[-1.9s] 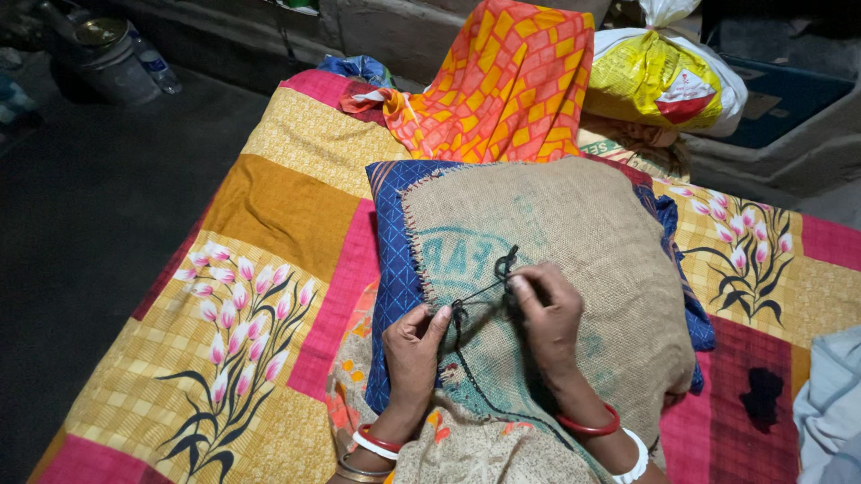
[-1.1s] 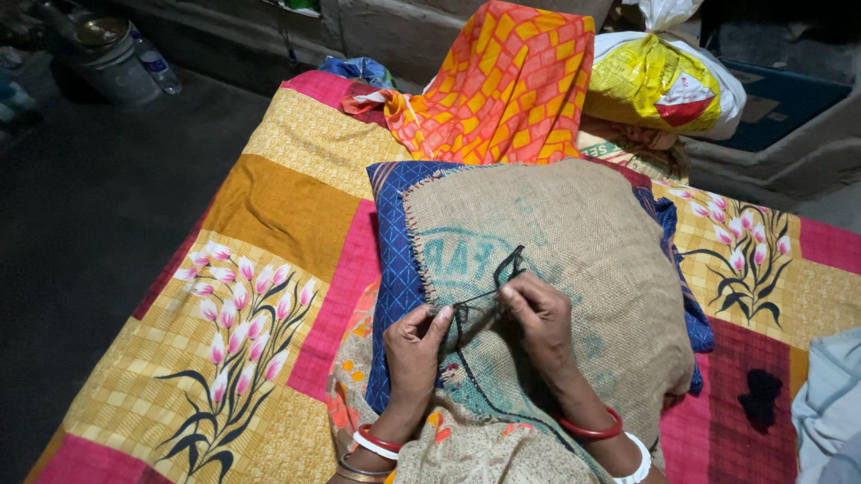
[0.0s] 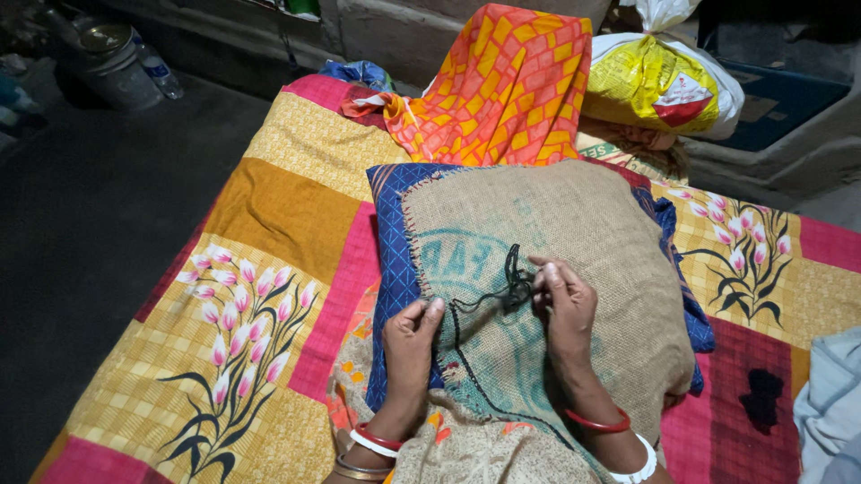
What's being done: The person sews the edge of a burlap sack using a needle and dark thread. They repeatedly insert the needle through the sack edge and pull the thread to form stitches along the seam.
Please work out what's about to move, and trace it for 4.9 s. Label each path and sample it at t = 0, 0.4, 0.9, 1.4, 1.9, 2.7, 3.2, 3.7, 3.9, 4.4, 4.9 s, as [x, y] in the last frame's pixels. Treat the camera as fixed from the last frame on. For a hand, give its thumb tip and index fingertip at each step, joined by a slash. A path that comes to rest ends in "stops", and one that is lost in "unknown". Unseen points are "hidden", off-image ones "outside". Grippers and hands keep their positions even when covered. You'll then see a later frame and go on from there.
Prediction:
dark thread with sewing needle: [513, 286] [524, 282] [519, 289] [518, 287] [519, 286] [520, 287] [519, 288] [519, 286] [521, 287] [529, 280] [529, 279]
left hand: [441, 301]/[435, 329] [448, 303]/[445, 323] [437, 303]/[444, 325] [438, 302]/[446, 326] [440, 304]/[451, 319] [443, 306]/[450, 319] [441, 307]/[448, 319] [444, 308]/[443, 326] stops
right hand: [552, 266]/[534, 259] [568, 275]/[572, 243] [462, 334]/[455, 336] [462, 329]/[455, 333] [462, 323]/[455, 329] [462, 323]/[456, 326] [461, 324]/[455, 325] [459, 321]/[455, 326] [469, 319]/[469, 315] [469, 304]/[470, 296] [472, 302]/[471, 290]

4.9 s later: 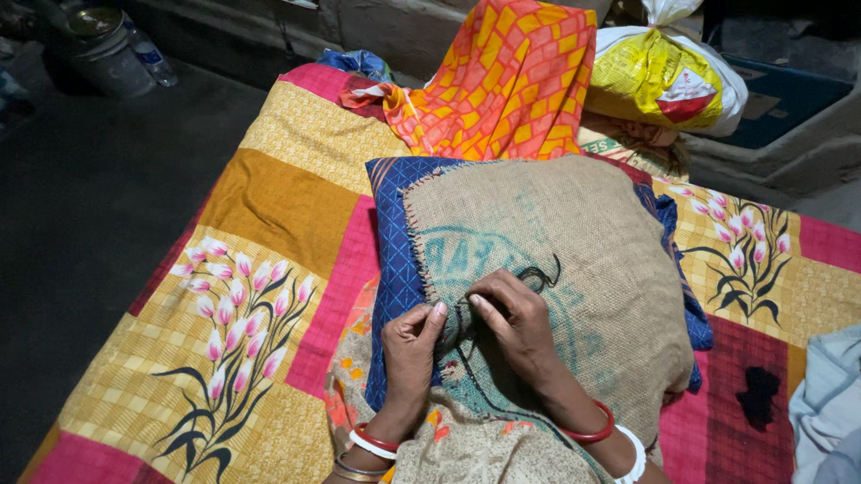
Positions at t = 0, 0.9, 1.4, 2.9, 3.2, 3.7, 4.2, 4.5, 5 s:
dark thread with sewing needle: [530, 278] [528, 281] [484, 301] [466, 307] [464, 309] [478, 305] [466, 303] [474, 300] [479, 303]
left hand: [443, 308]/[446, 327] [453, 318]/[451, 317] [460, 323]/[448, 313] [458, 324]/[449, 313] [457, 324]/[450, 315] [457, 322]/[442, 308] [456, 324]/[449, 314] stops
right hand: [473, 301]/[472, 290] [465, 312]/[456, 291] [495, 270]/[489, 265] [470, 308]/[465, 294] [470, 304]/[463, 288] [493, 282]/[494, 275] [477, 306]/[470, 286] [487, 299]/[474, 285] [489, 288]/[489, 282]

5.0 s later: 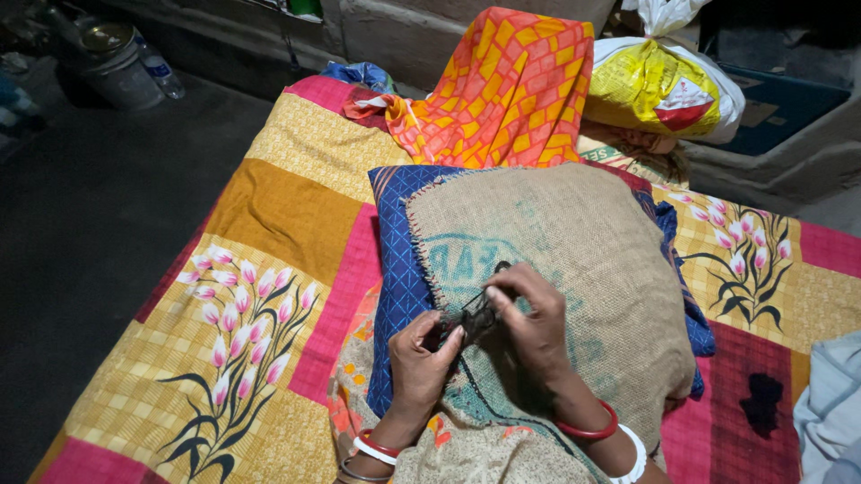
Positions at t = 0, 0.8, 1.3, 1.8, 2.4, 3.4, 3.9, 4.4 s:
dark thread with sewing needle: [480, 308] [529, 278] [530, 279] [499, 291] [508, 294] [515, 297] stops
left hand: [460, 330]/[451, 321] [460, 331]/[451, 320] [460, 330]/[448, 320] [460, 329]/[448, 317] [443, 295]/[443, 319] [443, 290]/[452, 298] stops
right hand: [490, 293]/[490, 287] [478, 313]/[472, 298] [479, 302]/[481, 294] [516, 281]/[520, 276] [536, 279]/[526, 257] [469, 325]/[464, 324] stops

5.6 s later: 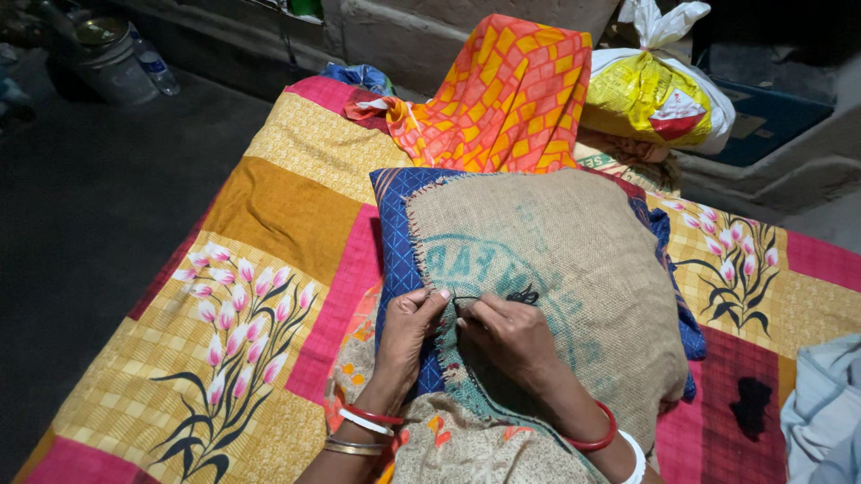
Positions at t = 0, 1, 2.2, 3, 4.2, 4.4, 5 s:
dark thread with sewing needle: [518, 296] [466, 307] [465, 308] [474, 305] [470, 295] [501, 286] [508, 266]
left hand: [445, 293]/[455, 295] [459, 312]/[463, 298] [461, 317]/[462, 302] [460, 306]/[460, 304] [452, 308]/[454, 309] stops
right hand: [460, 322]/[473, 318] [464, 290]/[461, 285] [467, 288]/[471, 283] [464, 279]/[463, 283] [477, 295]/[481, 287] [540, 257]/[544, 251] [479, 299]/[481, 293]

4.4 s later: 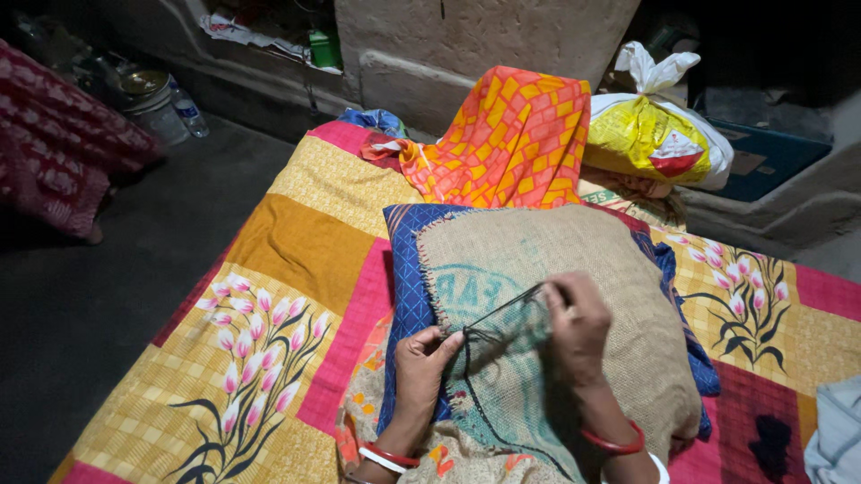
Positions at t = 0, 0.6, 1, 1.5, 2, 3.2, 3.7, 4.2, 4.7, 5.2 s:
dark thread with sewing needle: [509, 316] [515, 296] [523, 301] [528, 297] [530, 295] [520, 301] [523, 310] stops
left hand: [460, 337]/[463, 335] [464, 339]/[466, 340] [457, 333]/[462, 342] [458, 332]/[463, 342] [457, 335]/[462, 344] [458, 326]/[465, 332] [446, 324]/[453, 347] stops
right hand: [546, 287]/[550, 281] [487, 328]/[489, 323] [548, 298]/[551, 293] [503, 328]/[498, 311] [491, 325]/[494, 321] [516, 337]/[515, 301] [470, 357]/[464, 356] stops

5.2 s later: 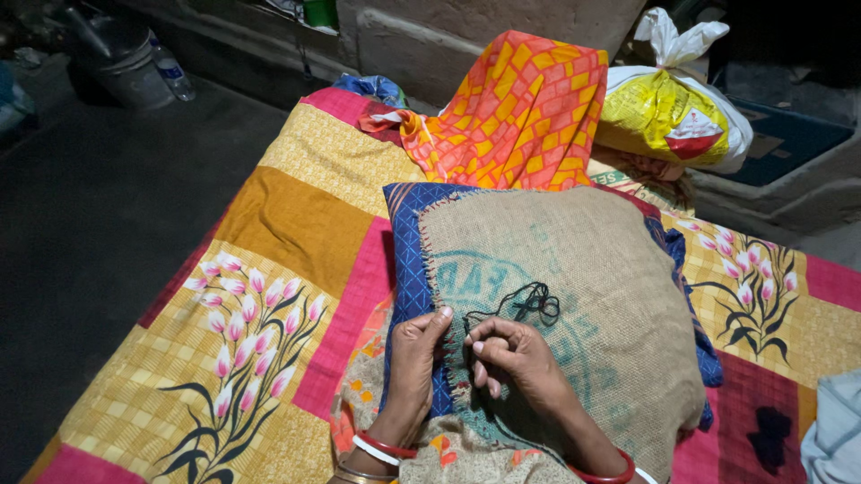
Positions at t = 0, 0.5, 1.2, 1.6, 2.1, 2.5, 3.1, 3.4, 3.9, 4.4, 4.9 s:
dark thread with sewing needle: [531, 301] [529, 303] [531, 302] [532, 302] [534, 302] [534, 303] [536, 302] [535, 303] [534, 303] [486, 321] [481, 323]
left hand: [447, 310]/[454, 328] [446, 313]/[455, 330] [448, 312]/[456, 334] [450, 316]/[458, 335] [453, 319]/[463, 334] [454, 321]/[464, 330] [455, 321]/[464, 328] [455, 321]/[463, 333] [456, 324]/[461, 333] [463, 330]/[467, 331] [468, 343]/[463, 329]
right hand: [476, 343]/[470, 343] [475, 343]/[469, 342] [477, 340]/[469, 340] [476, 340]/[470, 342] [476, 342]/[469, 344] [475, 344]/[470, 345] [476, 341]/[470, 343] [471, 349]/[468, 338] [476, 345]/[480, 332] [492, 314]/[486, 295] [483, 294]/[484, 288]

